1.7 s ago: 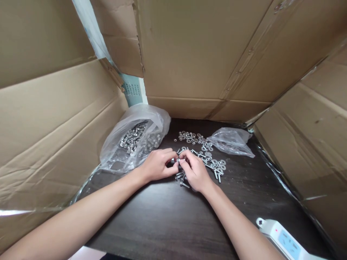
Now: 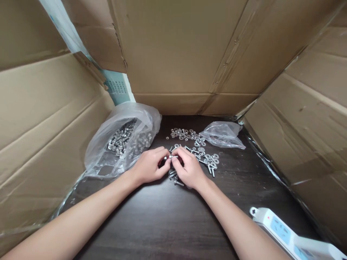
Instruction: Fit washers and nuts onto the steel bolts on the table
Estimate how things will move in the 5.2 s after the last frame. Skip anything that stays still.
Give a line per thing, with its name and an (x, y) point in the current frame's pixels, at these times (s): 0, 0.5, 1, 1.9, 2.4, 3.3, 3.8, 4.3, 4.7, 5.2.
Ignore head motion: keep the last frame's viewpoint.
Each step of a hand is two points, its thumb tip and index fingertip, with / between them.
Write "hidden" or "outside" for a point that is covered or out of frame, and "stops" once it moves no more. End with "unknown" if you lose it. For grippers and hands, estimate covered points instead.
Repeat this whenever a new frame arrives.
left hand: (169, 161)/(168, 162) (169, 161)/(168, 162) (170, 162)/(170, 161) (170, 161)/(169, 162) (170, 160)/(170, 161) (170, 161)/(169, 161) (167, 160)/(158, 164) (131, 133)/(124, 142) (126, 133)/(125, 131) (131, 136)/(135, 128)
right hand: (174, 157)/(173, 161) (174, 155)/(174, 161) (173, 154)/(177, 165) (174, 159)/(174, 163) (174, 157)/(176, 165) (173, 155)/(177, 165) (174, 158)/(175, 168) (200, 140)/(196, 142) (190, 145)/(189, 144) (202, 140)/(202, 139)

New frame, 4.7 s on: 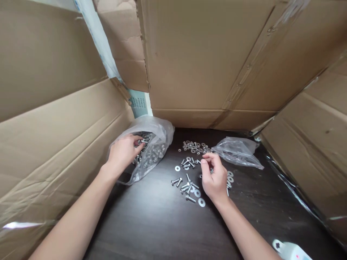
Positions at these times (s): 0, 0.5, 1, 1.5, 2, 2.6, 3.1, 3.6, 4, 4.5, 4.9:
large flat steel washer: (177, 168) (177, 168) (177, 168) (177, 168) (177, 168) (177, 168) (177, 168) (183, 174) (187, 166) (186, 169) (183, 169)
left hand: (143, 143)/(142, 141) (148, 147)/(152, 139) (176, 168)/(180, 162) (177, 169)/(182, 165) (175, 165)/(178, 160) (176, 161)/(178, 155) (177, 162)/(179, 155) (177, 162)/(179, 156) (180, 165)/(180, 159) (180, 166)/(181, 163) (179, 164)/(179, 164)
right hand: (204, 159)/(202, 158) (216, 155)/(216, 154) (191, 166)/(186, 164) (194, 166)/(190, 167) (186, 175)/(176, 172) (186, 170)/(181, 169) (186, 173)/(182, 170) (186, 173)/(184, 172) (188, 165)/(186, 165) (186, 167)/(182, 163) (187, 166)/(181, 161)

